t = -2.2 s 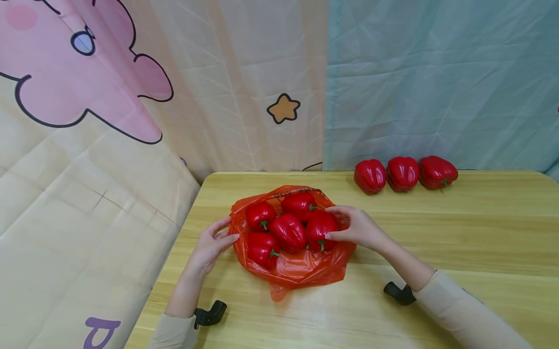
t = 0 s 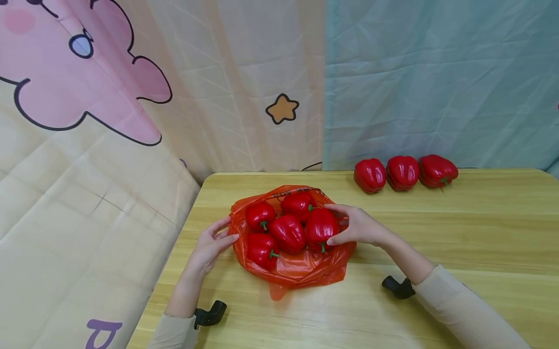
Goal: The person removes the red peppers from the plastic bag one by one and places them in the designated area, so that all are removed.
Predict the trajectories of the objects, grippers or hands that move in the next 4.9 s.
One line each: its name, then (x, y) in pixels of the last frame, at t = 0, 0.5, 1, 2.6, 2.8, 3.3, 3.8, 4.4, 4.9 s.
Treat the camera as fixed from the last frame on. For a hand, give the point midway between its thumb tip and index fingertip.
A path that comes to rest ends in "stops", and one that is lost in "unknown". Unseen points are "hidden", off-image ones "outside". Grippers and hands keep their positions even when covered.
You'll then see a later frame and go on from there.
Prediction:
red bell pepper: (322, 228) (322, 225) (325, 217) (355, 207) (359, 207) (369, 210) (378, 215) stops
right hand: (325, 224) (325, 221) (330, 214) (361, 204) (365, 204) (376, 207) (386, 210) stops

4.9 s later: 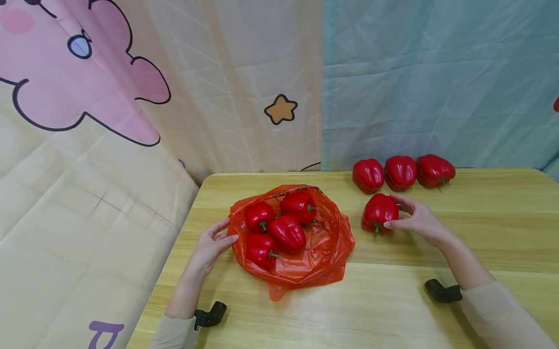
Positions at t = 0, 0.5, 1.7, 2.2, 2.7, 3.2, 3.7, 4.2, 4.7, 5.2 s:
right hand: (388, 208) (388, 203) (393, 197) (386, 192) (362, 202) (335, 214) (310, 225) (295, 233) (289, 233) (286, 234)

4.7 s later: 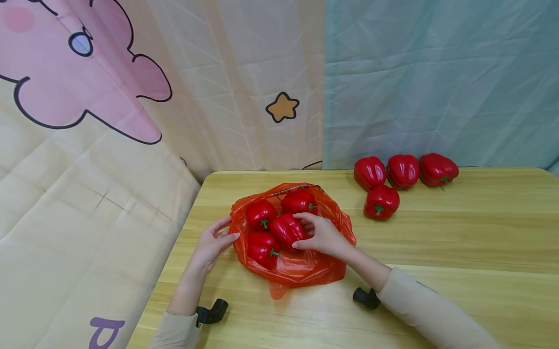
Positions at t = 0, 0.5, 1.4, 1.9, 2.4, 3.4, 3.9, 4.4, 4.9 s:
red bell pepper: (287, 232) (288, 231) (290, 231) (291, 231) (293, 230) (301, 221) (310, 214) (323, 209) (344, 200)
right hand: (291, 231) (287, 232) (289, 233) (290, 233) (294, 231) (304, 222) (313, 215) (326, 210) (350, 201)

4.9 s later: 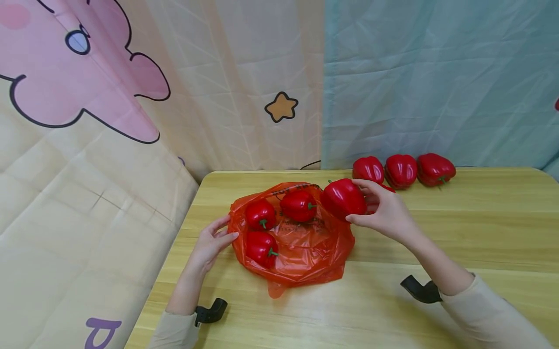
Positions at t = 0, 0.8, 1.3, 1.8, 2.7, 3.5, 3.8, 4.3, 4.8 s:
red bell pepper: (343, 200) (383, 193) (407, 195) (418, 199) (422, 208) (417, 202) stops
right hand: (349, 200) (392, 194) (415, 194) (426, 198) (430, 206) (423, 201) (422, 200) (425, 198) (434, 190)

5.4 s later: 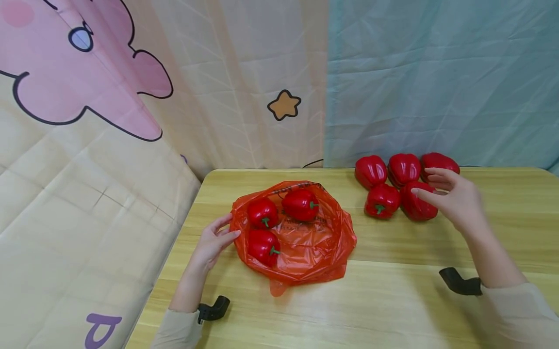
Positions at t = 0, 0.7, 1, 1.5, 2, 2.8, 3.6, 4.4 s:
right hand: (421, 179) (374, 179) (353, 183) (330, 191) (316, 196) (305, 201) (298, 206) (296, 209)

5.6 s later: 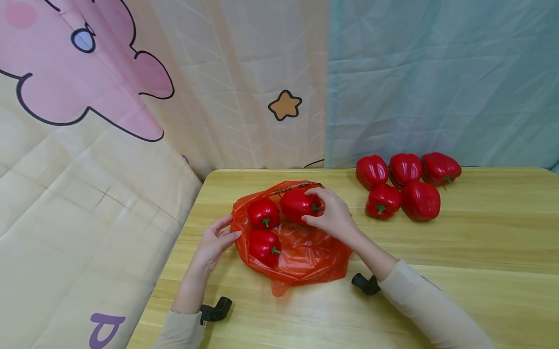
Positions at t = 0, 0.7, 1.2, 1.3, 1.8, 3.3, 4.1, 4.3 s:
red bell pepper: (300, 206) (303, 200) (311, 194) (312, 193) (320, 188) (383, 172) (414, 174) (425, 174)
right hand: (303, 207) (308, 202) (316, 197) (317, 196) (327, 190) (396, 175) (428, 176) (436, 176)

